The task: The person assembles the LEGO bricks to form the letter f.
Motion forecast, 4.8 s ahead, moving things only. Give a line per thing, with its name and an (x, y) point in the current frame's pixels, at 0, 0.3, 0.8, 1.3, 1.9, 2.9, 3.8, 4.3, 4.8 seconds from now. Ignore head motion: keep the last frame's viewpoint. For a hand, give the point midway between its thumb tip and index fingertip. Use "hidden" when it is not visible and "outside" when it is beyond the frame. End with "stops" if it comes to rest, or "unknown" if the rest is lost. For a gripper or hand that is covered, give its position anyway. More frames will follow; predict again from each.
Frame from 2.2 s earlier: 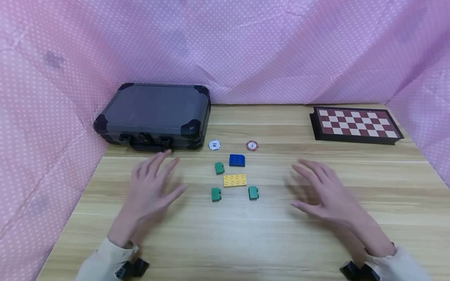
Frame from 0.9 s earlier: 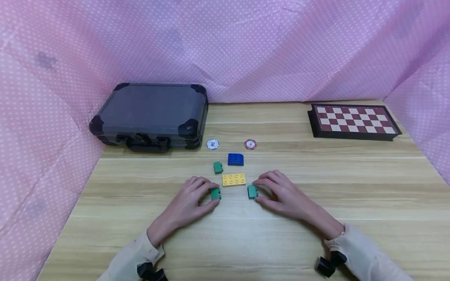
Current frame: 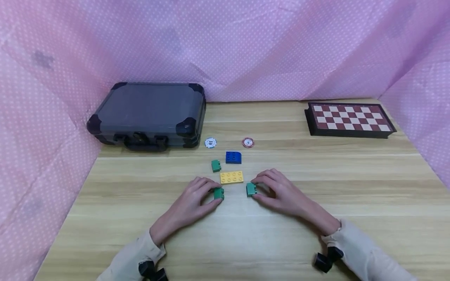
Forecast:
small green LEGO brick: (219, 194) (220, 194) (223, 194) (228, 195) stops
small green LEGO brick: (251, 189) (251, 190) (249, 189) (249, 189) (246, 189) (243, 191) (239, 191) (236, 191) (234, 191)
right hand: (252, 193) (252, 192) (250, 192) (250, 192) (248, 192) (244, 192) (240, 194) (235, 195) (233, 194)

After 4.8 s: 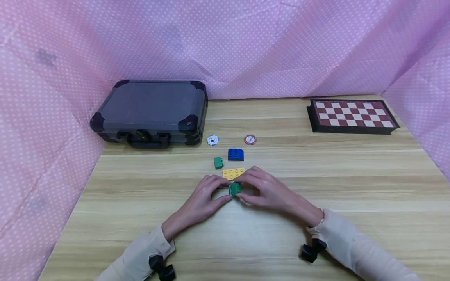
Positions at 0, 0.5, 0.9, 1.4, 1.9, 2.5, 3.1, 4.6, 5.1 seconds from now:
right hand: (235, 191) (233, 191) (232, 192) (231, 192) (228, 191) (230, 192) (228, 192) (237, 175) (238, 176)

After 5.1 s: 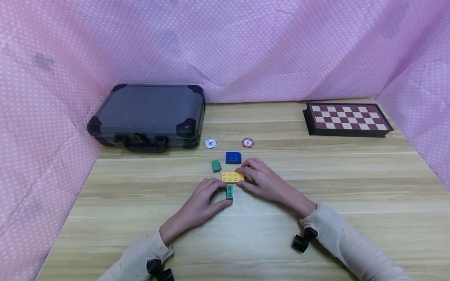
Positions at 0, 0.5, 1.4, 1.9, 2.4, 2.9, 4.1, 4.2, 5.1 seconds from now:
long yellow LEGO brick: (233, 177) (235, 174) (233, 184) (232, 189) stops
right hand: (235, 179) (238, 176) (237, 187) (236, 193) (236, 194) (236, 194) (235, 194) (235, 190) (227, 170)

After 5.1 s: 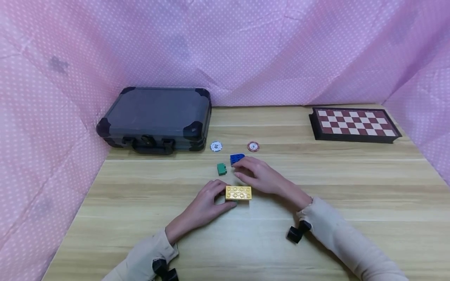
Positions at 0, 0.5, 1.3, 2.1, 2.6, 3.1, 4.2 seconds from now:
small green LEGO brick: (221, 169) (221, 169) (221, 169) (222, 170) (223, 171) (227, 171) (241, 170)
right hand: (233, 173) (231, 172) (225, 170) (221, 171) (223, 172) (227, 173) (242, 175)

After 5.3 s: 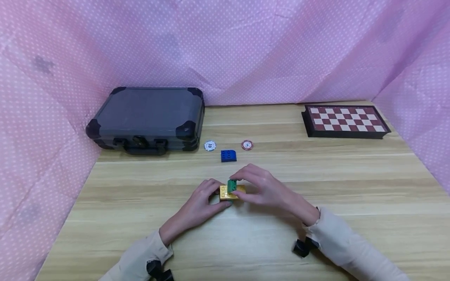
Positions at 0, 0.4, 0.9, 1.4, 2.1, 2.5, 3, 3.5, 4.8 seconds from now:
right hand: (230, 189) (229, 192) (229, 192) (227, 193) (227, 193) (230, 190) (235, 171) (233, 160) (227, 157)

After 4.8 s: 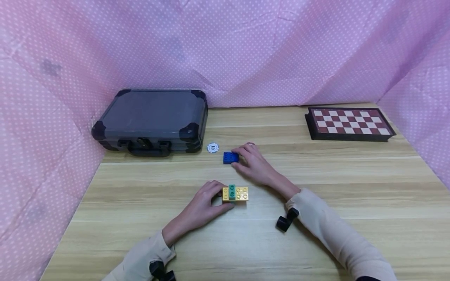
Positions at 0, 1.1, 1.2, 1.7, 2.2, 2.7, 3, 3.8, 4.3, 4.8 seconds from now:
long yellow LEGO brick: (236, 194) (236, 194) (236, 194) (236, 194) (236, 194) (236, 196) (235, 196) (228, 195) stops
blue LEGO brick: (231, 158) (235, 160) (236, 161) (238, 164) (240, 169) (239, 182) (239, 184) stops
right hand: (230, 158) (235, 161) (236, 161) (239, 166) (241, 171) (241, 184) (242, 188) (241, 191) stops

